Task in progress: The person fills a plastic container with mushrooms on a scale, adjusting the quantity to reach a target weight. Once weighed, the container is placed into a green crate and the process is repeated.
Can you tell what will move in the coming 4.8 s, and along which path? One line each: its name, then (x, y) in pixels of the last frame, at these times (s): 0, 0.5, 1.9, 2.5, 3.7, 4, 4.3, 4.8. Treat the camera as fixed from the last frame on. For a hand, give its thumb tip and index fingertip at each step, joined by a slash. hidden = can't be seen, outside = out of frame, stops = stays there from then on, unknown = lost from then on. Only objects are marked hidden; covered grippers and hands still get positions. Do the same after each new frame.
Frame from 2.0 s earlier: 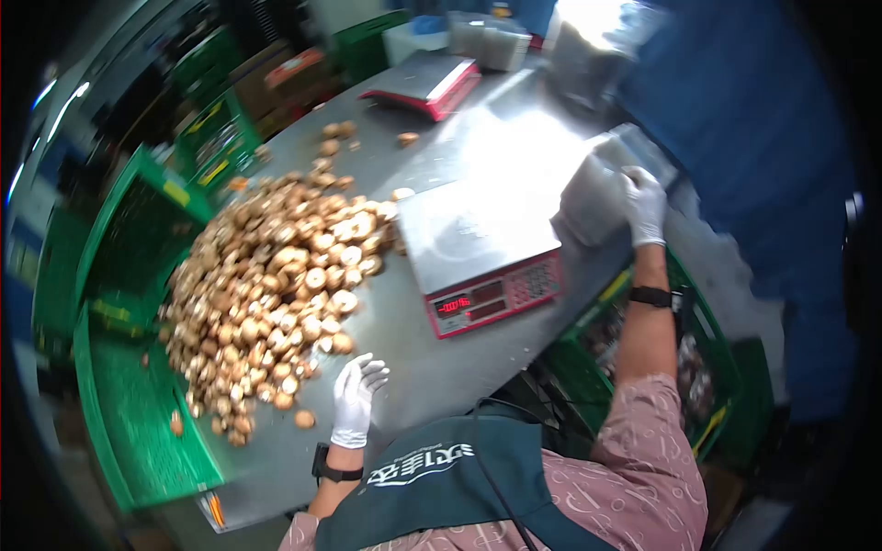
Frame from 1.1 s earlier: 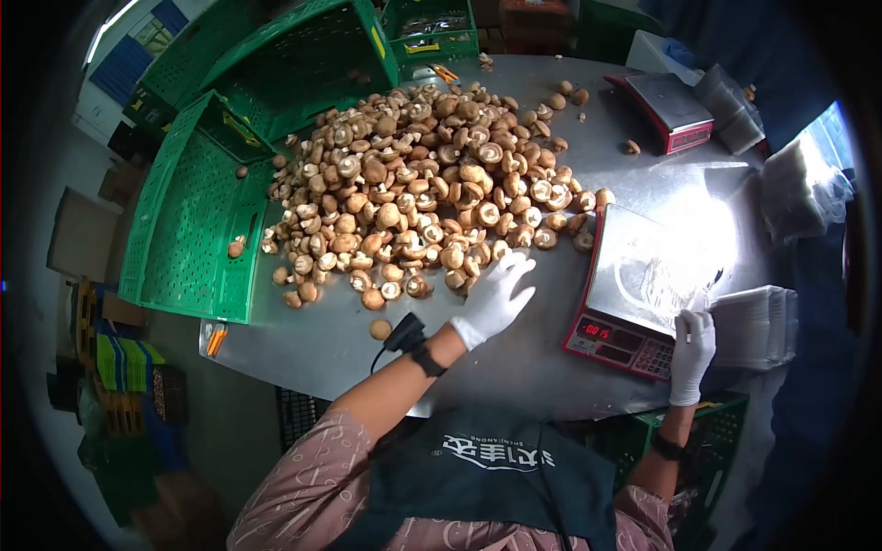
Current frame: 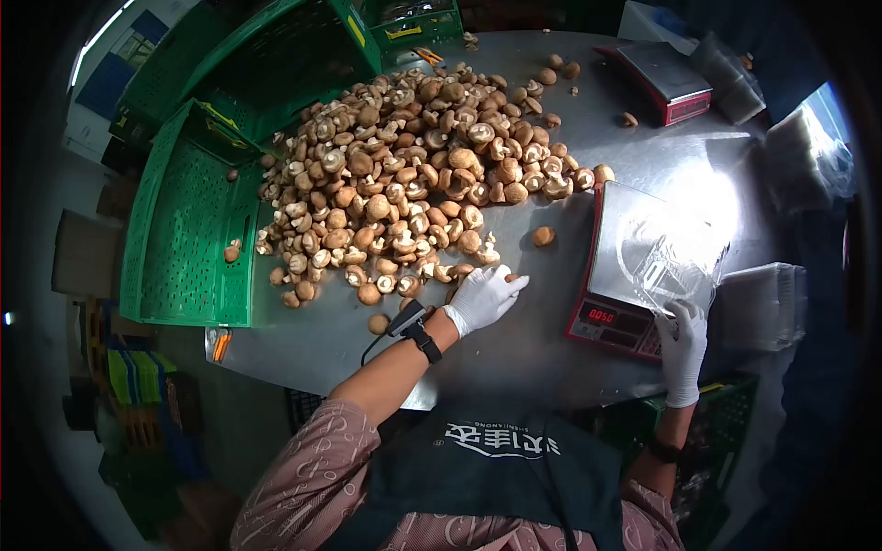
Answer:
large handful of brown mushrooms: (493, 275) (473, 292) (451, 306) (468, 323) (458, 323) (539, 291) (681, 271) (674, 285)
left hand: (513, 297)/(521, 281) (422, 261)/(445, 244) (424, 340)/(405, 307) (454, 372)/(457, 337) (454, 346)/(442, 294) (527, 313)/(521, 240) (679, 277)/(693, 229) (653, 281)/(671, 236)
right hand: (663, 320)/(671, 308) (530, 341)/(530, 326) (485, 275)/(482, 253) (486, 378)/(477, 335) (477, 350)/(462, 307) (552, 331)/(564, 272) (671, 308)/(709, 261) (701, 309)/(718, 287)

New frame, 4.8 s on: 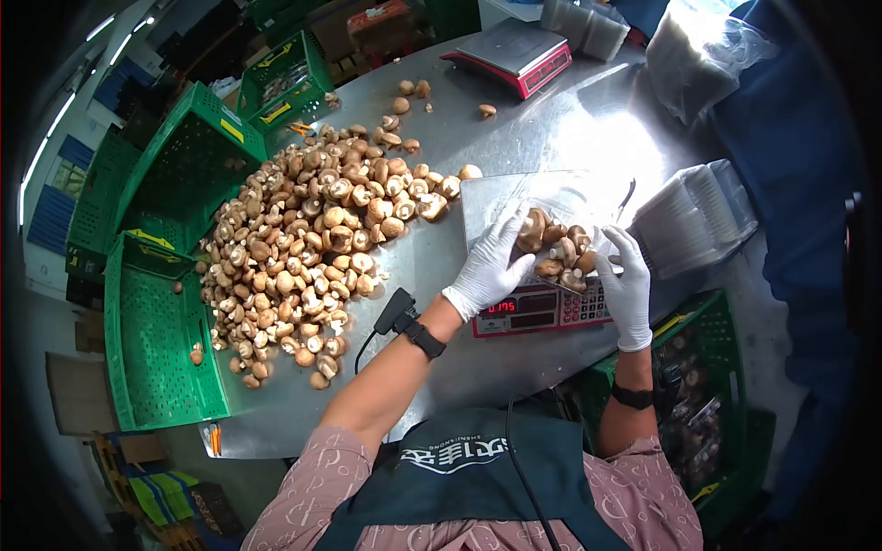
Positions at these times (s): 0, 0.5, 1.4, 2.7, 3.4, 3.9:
clear plastic clamshell container: (557, 241) (540, 233) stops
large handful of brown mushrooms: (557, 249) (536, 242) stops
small handful of brown mushrooms: hidden hidden (317, 361) (377, 377) (379, 397) (342, 398)
left hand: (527, 256)/(523, 206) (483, 285)/(488, 254) (340, 390)/(301, 370) (335, 369)/(326, 358) (329, 398)/(322, 392) (324, 441)/(324, 442)
right hand: (596, 260)/(606, 230) (597, 258)/(601, 241) (350, 363)/(343, 354) (376, 391)/(374, 370) (378, 405)/(376, 394) (363, 404)/(337, 390)

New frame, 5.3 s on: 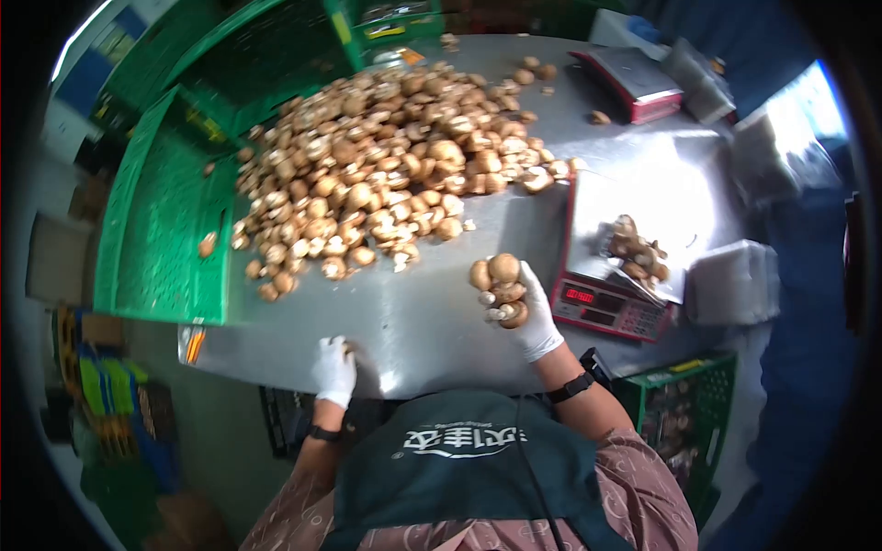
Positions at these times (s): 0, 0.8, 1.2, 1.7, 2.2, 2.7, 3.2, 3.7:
small handful of brown mushrooms: (500, 289) (643, 244) stops
small brown mushroom: (347, 351) (385, 330) (385, 330) (385, 330) (404, 304) (472, 339) (693, 243) hidden
brown mushroom: hidden (684, 260) (700, 263) (697, 251) (681, 223) (480, 329) (419, 280) (504, 197)
left hand: (349, 355)/(342, 341) (395, 333)/(384, 312) (395, 331)/(383, 310) (396, 332)/(385, 311) (414, 308)/(404, 284) (460, 310)/(489, 320) (419, 294)/(414, 272) (563, 247)/(558, 236)
right hand: (522, 260)/(487, 268) (675, 250)/(685, 232) (684, 253)/(693, 239) (684, 239)/(691, 230) (673, 207)/(676, 196) (461, 341)/(468, 294) (685, 232)/(694, 230) (686, 262)/(688, 234)

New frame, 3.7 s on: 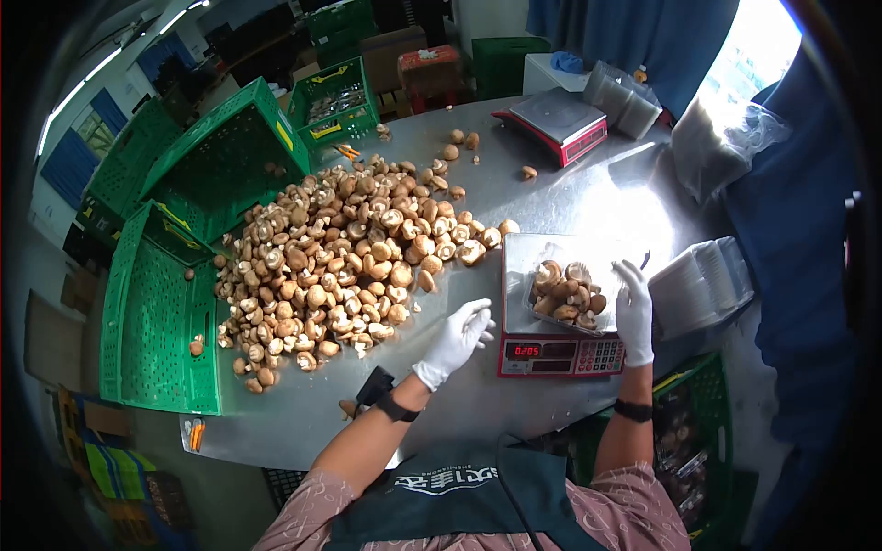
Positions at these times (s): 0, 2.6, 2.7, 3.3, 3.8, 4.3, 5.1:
clear plastic clamshell container: (569, 289) (682, 373) (717, 423) (662, 494) (650, 500) hidden hidden
large handful of brown mushrooms: (568, 295) (687, 386) (724, 419) (661, 493) (648, 501) hidden hidden
left hand: (486, 315)/(487, 304) (487, 434)/(490, 426) (464, 429)/(469, 424) (422, 416)/(427, 419) (422, 415)/(428, 418) (413, 416)/(418, 413) (389, 424)/(395, 421)
right hand: (623, 291)/(618, 264) (650, 419)/(674, 397) (690, 449)/(711, 436) (671, 510)/(665, 508) (639, 512)/(647, 516) (721, 295)/(718, 293) (711, 287)/(726, 272)

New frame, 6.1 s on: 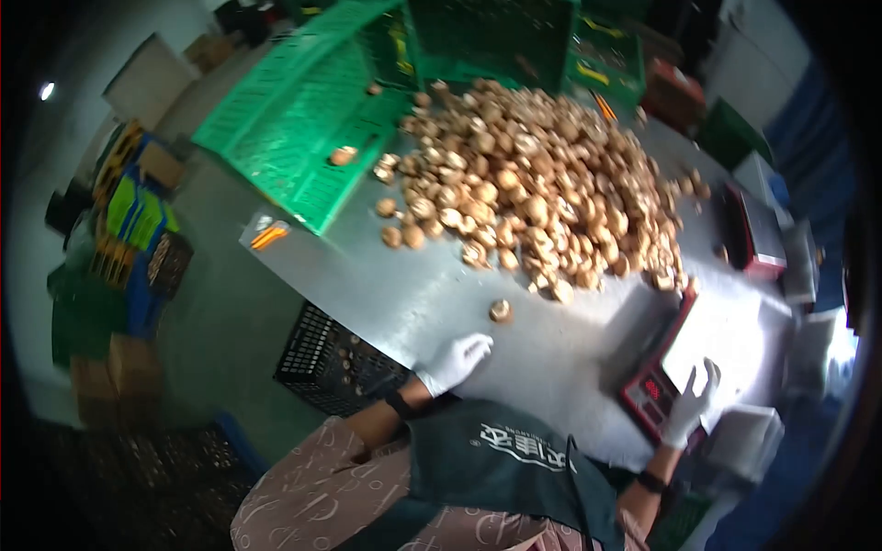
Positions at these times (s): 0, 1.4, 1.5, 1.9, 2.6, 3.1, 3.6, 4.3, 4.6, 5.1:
large handful of brown mushrooms: hidden (559, 316) (552, 331) (542, 341) (528, 341) (534, 344) (539, 353) (712, 351) (731, 365) (715, 372)
left hand: (483, 347)/(487, 345) (555, 339)/(567, 319) (546, 362)/(560, 344) (520, 376)/(541, 354) (502, 383)/(500, 324) (527, 366)/(540, 317) (536, 365)/(549, 333) (723, 361)/(736, 328) (736, 370)/(745, 336) (709, 386)/(733, 356)
right hand: (695, 376)/(706, 363) (567, 335)/(572, 314) (559, 358)/(564, 336) (561, 391)/(567, 372) (532, 392)/(563, 345) (537, 376)/(548, 327) (542, 384)/(558, 342) (708, 367)/(737, 350) (726, 380)/(745, 362) (724, 393)/(738, 370)

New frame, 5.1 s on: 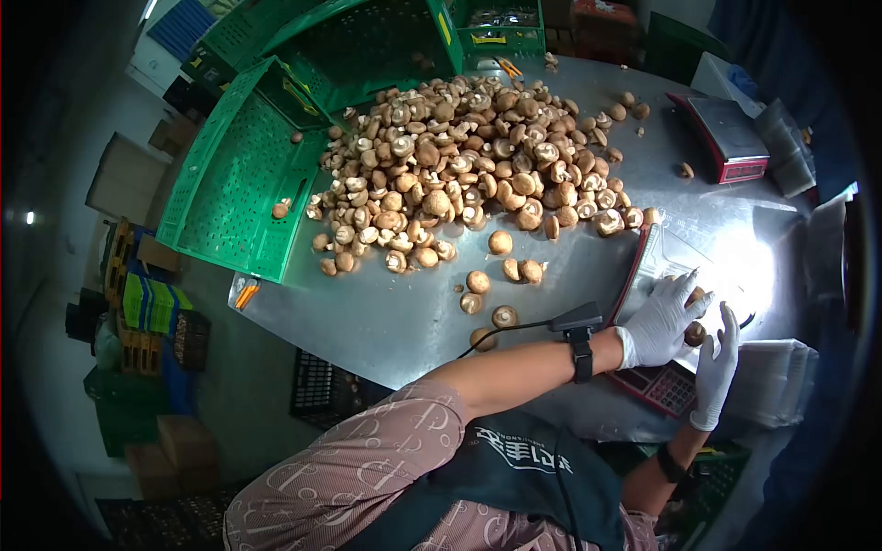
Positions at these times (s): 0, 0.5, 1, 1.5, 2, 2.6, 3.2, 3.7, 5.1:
few brown mushrooms: (515, 262) (518, 264) (508, 267) (501, 272) (499, 255) (700, 298) (686, 298) stops
brown mushroom: (504, 317) (504, 317) (499, 319) (471, 331) (570, 321) (709, 320) hidden hidden hidden
brown mushroom: (482, 339) (482, 339) (482, 339) (482, 339) (482, 339) (482, 339) (482, 339) (566, 325) (720, 332)
round brown mushroom: (462, 373) (462, 373) (462, 373) (462, 373) (462, 373) (462, 373) (462, 373) (462, 373) (548, 328)
left hand: (684, 336)/(706, 292) (539, 285)/(529, 241) (516, 278)/(522, 250) (505, 291)/(514, 264) (502, 265)/(509, 240) (685, 329)/(713, 299) (528, 265)/(532, 245) (428, 334)/(429, 322) (540, 328)/(548, 296)
right hand: (711, 339)/(723, 306) (607, 340)/(610, 320) (496, 326)/(497, 307) (466, 354)/(458, 332) (559, 333)/(572, 306) (701, 330)/(724, 308) (700, 343)/(712, 329) (567, 339)/(565, 329) (643, 344)/(648, 332)

